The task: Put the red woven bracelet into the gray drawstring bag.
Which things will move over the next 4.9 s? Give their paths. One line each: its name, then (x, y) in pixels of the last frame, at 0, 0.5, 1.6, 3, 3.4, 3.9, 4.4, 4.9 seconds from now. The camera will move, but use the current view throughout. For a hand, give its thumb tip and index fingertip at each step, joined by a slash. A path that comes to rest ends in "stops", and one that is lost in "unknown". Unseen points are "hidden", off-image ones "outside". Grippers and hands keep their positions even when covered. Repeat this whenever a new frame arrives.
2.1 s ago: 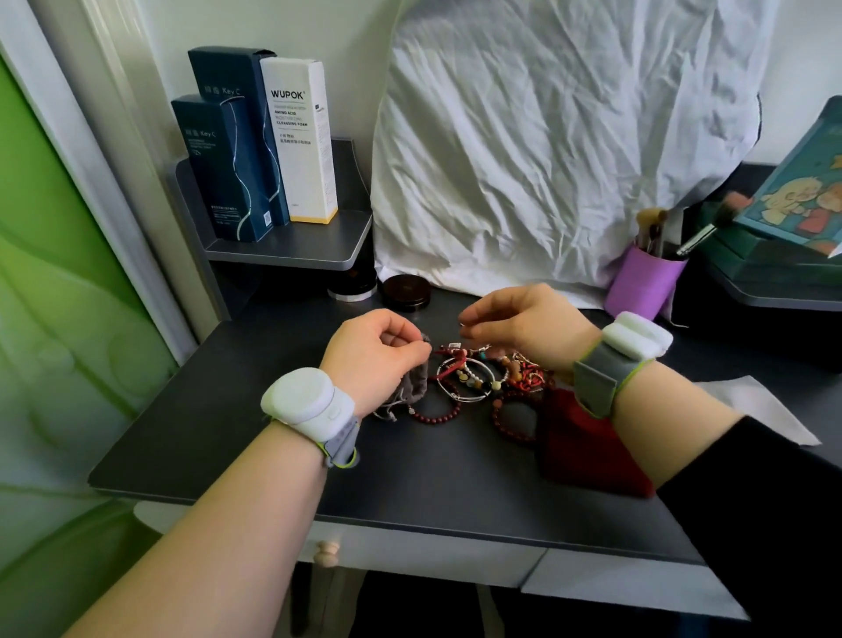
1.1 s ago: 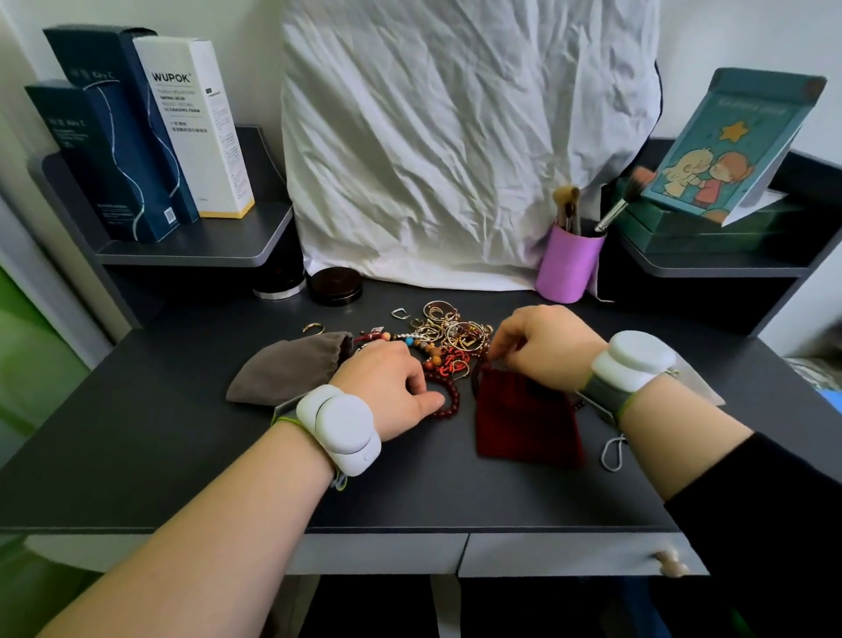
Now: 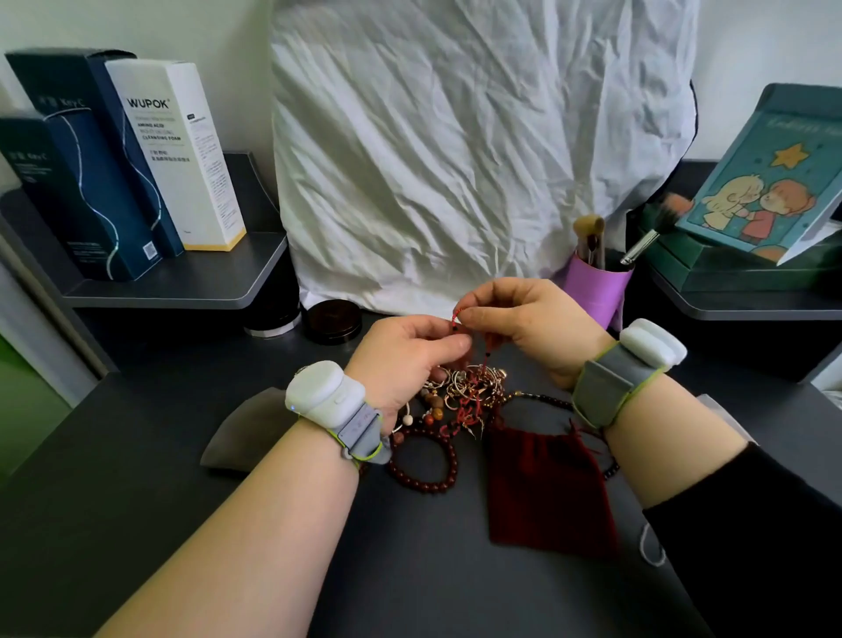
red woven bracelet: (471, 345) (451, 347) (467, 347) (458, 339) (468, 336) (442, 318) (443, 323) (465, 334)
left hand: (466, 341)/(472, 337) (446, 304)/(465, 305) (463, 329)/(477, 335) (443, 370)/(476, 316) (467, 333)/(480, 341) (432, 304)/(452, 295) (431, 333)/(444, 288) (465, 354)/(479, 317)
right hand: (457, 319)/(459, 315) (462, 318)/(455, 319) (470, 324)/(474, 341) (454, 360)/(450, 357) (475, 308)/(481, 324) (469, 330)/(469, 334) (456, 370)/(446, 362) (466, 350)/(456, 343)

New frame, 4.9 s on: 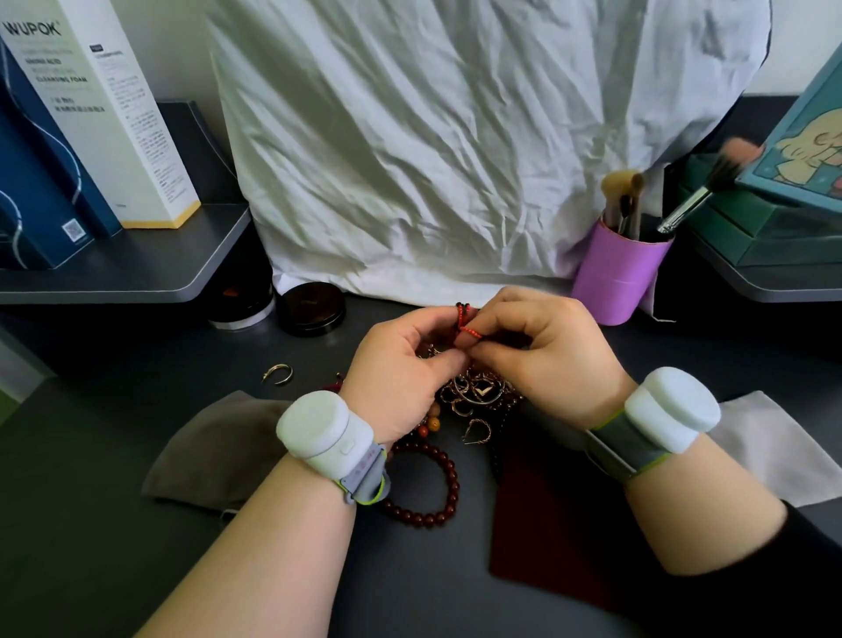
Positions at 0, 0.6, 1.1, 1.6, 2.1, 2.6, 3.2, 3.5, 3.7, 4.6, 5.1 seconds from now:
red woven bracelet: (466, 324) (460, 316) (460, 323) (464, 335) (422, 398) (350, 432) (299, 449) (274, 440) (247, 433) hidden hidden
gray drawstring bag: (213, 453) (213, 453) (213, 453) (213, 453) (213, 453) (304, 431) (258, 437) (261, 458) (269, 454) (241, 422) (299, 445)
left hand: (466, 351)/(484, 306) (456, 315)/(473, 334) (450, 312)/(460, 335) (440, 332)/(462, 337) (343, 406)/(344, 365) (288, 452)/(283, 407) (258, 480)/(286, 456) (218, 459)/(242, 472) (198, 442)/(253, 430) (195, 406)/(208, 348) (279, 428)/(279, 410)
right hand: (467, 347)/(454, 339) (467, 337)/(465, 307) (456, 337)/(453, 329) (469, 329)/(471, 330) (430, 384)/(428, 386) (368, 426)/(363, 424) (314, 449)/(310, 444) (288, 436)/(284, 435) (262, 429)/(256, 431) (237, 392)/(207, 393) (363, 377)/(354, 380)

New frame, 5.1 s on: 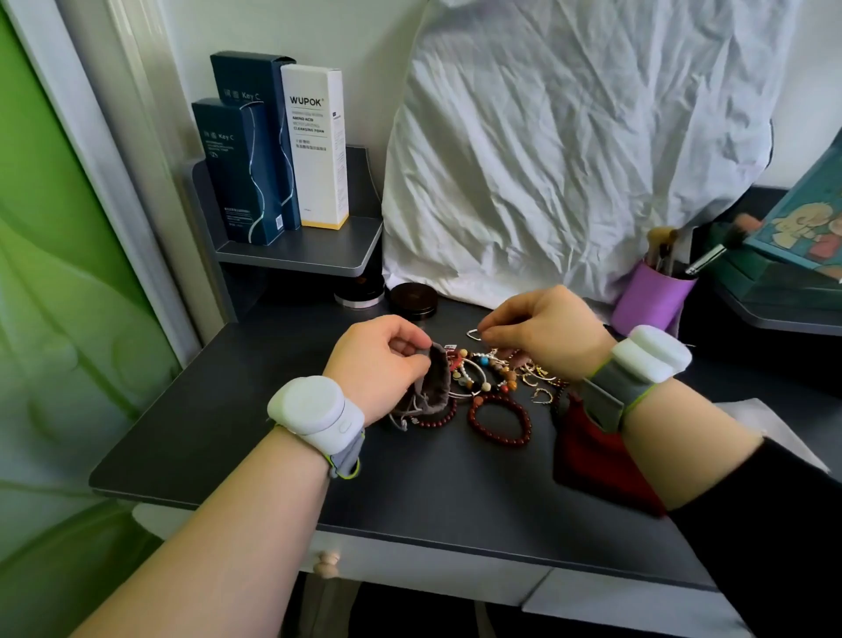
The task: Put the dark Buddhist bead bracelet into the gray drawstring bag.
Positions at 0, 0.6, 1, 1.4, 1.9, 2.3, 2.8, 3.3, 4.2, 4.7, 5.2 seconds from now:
dark Buddhist bead bracelet: (609, 382) (609, 382) (606, 365) (638, 324) (600, 279) (569, 283) (561, 293) (606, 308) (576, 284) (563, 280) (563, 283)
gray drawstring bag: (421, 384) (374, 380) stops
left hand: (424, 362)/(433, 346) (530, 371)/(528, 369) (547, 355)/(552, 346) (553, 323)/(573, 337) (540, 276)/(562, 282) (505, 273)/(522, 268) (527, 295)/(538, 290) (558, 322)/(567, 330) (531, 288)/(550, 295) (501, 280)/(516, 278) (508, 285)/(527, 280)
right hand: (483, 336)/(480, 335) (612, 384)/(593, 372) (596, 365)/(592, 364) (581, 313)/(585, 315) (571, 299)/(571, 301) (559, 321)/(555, 322) (539, 339)/(531, 325) (562, 310)/(565, 303) (546, 337)/(545, 305) (548, 326)/(548, 317) (543, 328)/(548, 319)

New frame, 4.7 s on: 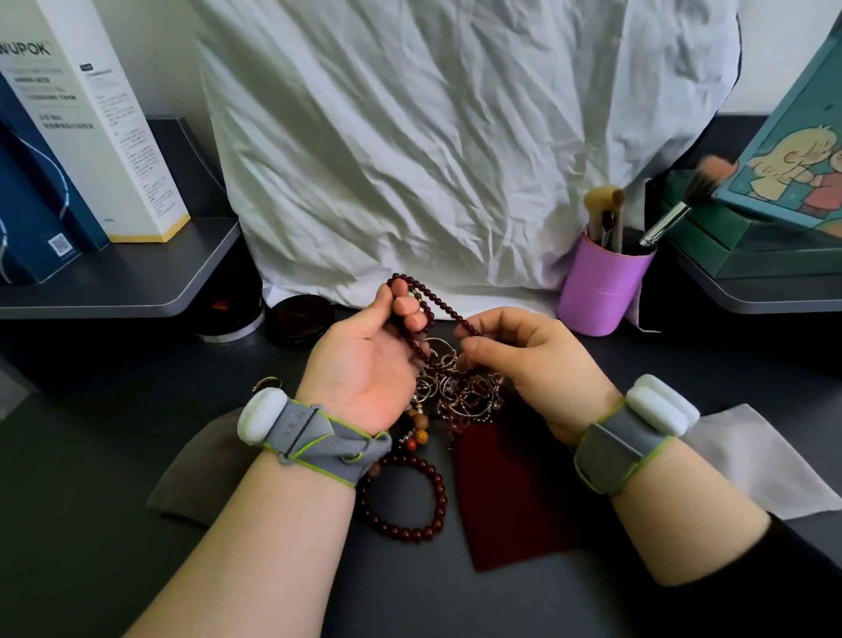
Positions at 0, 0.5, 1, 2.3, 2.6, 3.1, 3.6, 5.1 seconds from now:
dark Buddhist bead bracelet: (429, 310) (428, 316) (448, 326) (463, 330) (471, 342) (442, 405) (371, 446) hidden
gray drawstring bag: (210, 468) (210, 468) (210, 468) (210, 468) (210, 468) (210, 468) (281, 454) (215, 465)
left hand: (392, 287)/(406, 286) (401, 294)/(423, 285) (446, 334)/(466, 309) (460, 313)/(473, 345) (465, 321)/(481, 350) (373, 380)/(370, 361) (321, 479)/(289, 422) (208, 405)/(208, 382)
right hand: (462, 345)/(458, 334) (454, 350)/(457, 339) (467, 366)/(445, 350) (462, 353)/(457, 307) (468, 359)/(456, 332) (455, 407)/(448, 383) (385, 444)/(378, 428) (239, 435)/(232, 424)

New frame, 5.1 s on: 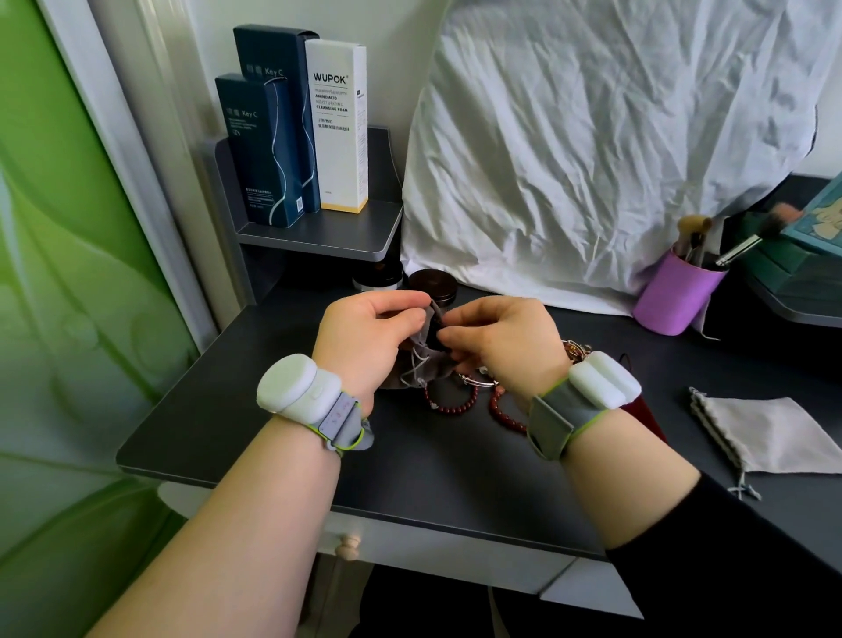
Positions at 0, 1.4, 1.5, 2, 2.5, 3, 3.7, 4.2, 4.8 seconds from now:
gray drawstring bag: (417, 355) (406, 350) (401, 351) (421, 366) (425, 382) (419, 371) (406, 377) (395, 375) (418, 388)
left hand: (422, 314)/(432, 297) (398, 311)/(399, 288) (392, 306)/(393, 284) (422, 336)/(429, 320) (425, 372)/(440, 345) (418, 410)/(419, 376) (373, 363)/(372, 372) (331, 362)/(333, 382) (419, 311)/(438, 334)
right hand: (439, 336)/(441, 327) (438, 337)/(422, 331) (444, 349)/(425, 335) (484, 397)/(461, 369) (438, 391)/(441, 359) (438, 359)/(439, 365) (466, 365)/(474, 378) (502, 353)/(511, 372) (483, 336)/(499, 354)

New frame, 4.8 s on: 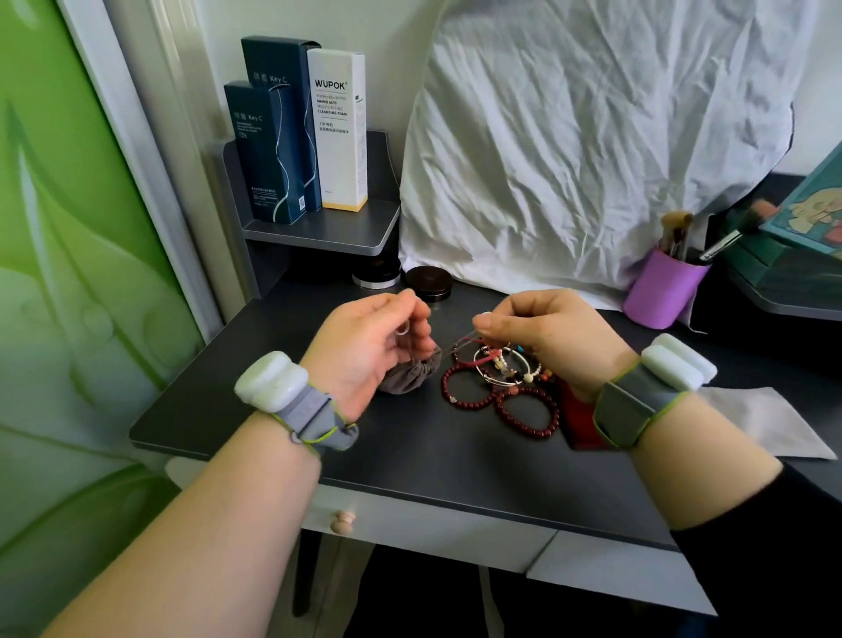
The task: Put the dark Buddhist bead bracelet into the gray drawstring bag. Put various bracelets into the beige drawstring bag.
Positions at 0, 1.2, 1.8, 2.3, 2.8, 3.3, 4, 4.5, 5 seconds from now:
gray drawstring bag: (409, 368) (412, 364) (411, 360) (411, 364) (405, 368) (386, 346) (401, 310) (411, 299) (420, 307)
dark red velvet pouch: (585, 421) (585, 421) (585, 421) (585, 421) (585, 421) (585, 421) (585, 421) (585, 421) (665, 406)
small gold open ring: (411, 319) (411, 319) (411, 319) (411, 319) (408, 318) (417, 323) (462, 334) (496, 342) hidden
left hand: (410, 297)/(428, 318) (433, 348)/(432, 334) (411, 336)/(418, 324) (404, 357)/(397, 358) (421, 398)/(416, 358) (381, 362)/(374, 349) (406, 321)/(398, 314) (455, 325)/(458, 305) (567, 421)/(557, 353)
right hand: (468, 319)/(484, 337) (474, 387)/(459, 377) (420, 339)/(406, 338) (434, 330)/(429, 330) (435, 336)/(408, 311) (432, 352)/(414, 324) (465, 358)/(452, 334) (544, 341)/(528, 328) (625, 404)/(600, 367)

